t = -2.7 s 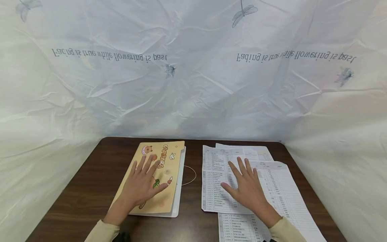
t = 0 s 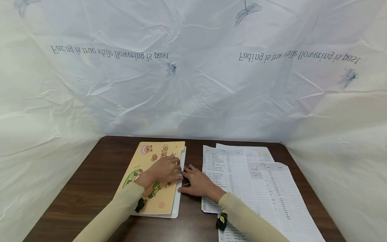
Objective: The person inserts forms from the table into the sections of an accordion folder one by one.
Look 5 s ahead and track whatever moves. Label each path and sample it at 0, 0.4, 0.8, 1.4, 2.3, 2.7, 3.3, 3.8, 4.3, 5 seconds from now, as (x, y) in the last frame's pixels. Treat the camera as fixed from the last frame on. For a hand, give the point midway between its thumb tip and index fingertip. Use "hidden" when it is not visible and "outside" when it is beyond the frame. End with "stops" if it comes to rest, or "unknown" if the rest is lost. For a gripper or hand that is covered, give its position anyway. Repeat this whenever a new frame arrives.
left hand: (182, 175) (181, 173) (180, 169) (174, 161) (162, 151) (154, 151) (148, 153) (142, 152) stops

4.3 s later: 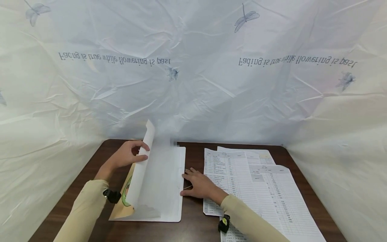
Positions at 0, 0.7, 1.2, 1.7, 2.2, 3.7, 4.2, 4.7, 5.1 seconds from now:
right hand: (181, 186) (207, 173) (244, 169) (253, 175) (251, 178) (251, 181) (251, 181) (251, 180) (250, 178)

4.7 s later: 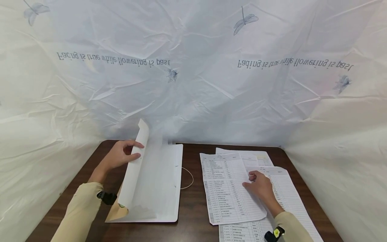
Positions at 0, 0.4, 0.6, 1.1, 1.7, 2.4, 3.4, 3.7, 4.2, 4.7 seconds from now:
white printed form: (229, 186) (229, 186) (229, 186) (230, 186) (232, 183) (231, 171) (202, 143) (187, 141) (174, 147) (169, 154)
right hand: (250, 182) (249, 179) (249, 179) (252, 179) (255, 175) (255, 161) (228, 136) (214, 132) (197, 135) (190, 140)

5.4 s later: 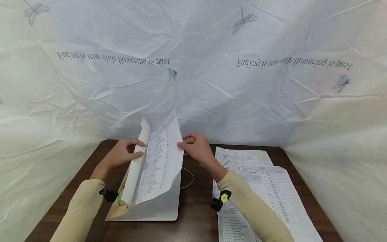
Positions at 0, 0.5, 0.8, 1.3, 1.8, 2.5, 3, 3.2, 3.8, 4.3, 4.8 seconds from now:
white printed form: (161, 159) (156, 161) (155, 162) (157, 161) (153, 163) (149, 166) (149, 167) (148, 166) stops
right hand: (179, 143) (172, 148) (170, 148) (173, 147) (166, 150) (160, 155) stops

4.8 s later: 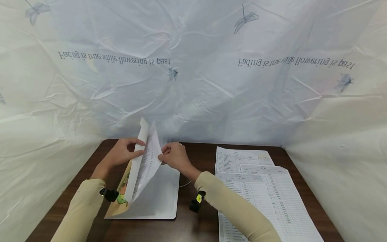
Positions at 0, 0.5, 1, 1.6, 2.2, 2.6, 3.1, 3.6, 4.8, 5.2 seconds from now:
right hand: (159, 157) (156, 158) (152, 160) (151, 162) (160, 153) (182, 147) (217, 153) (241, 162) (270, 192) (270, 197)

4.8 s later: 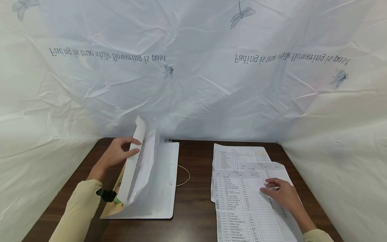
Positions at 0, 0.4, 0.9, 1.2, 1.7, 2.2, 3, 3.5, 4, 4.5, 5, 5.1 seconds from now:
white printed form: (247, 208) (247, 208) (247, 208) (247, 208) (247, 206) (245, 201) (238, 183) (224, 170) (208, 160) (195, 155) (184, 158) (182, 158)
right hand: (267, 188) (267, 193) (268, 196) (268, 196) (269, 196) (270, 189) (262, 172) (250, 159) (235, 151) (222, 146) (210, 147) (209, 147)

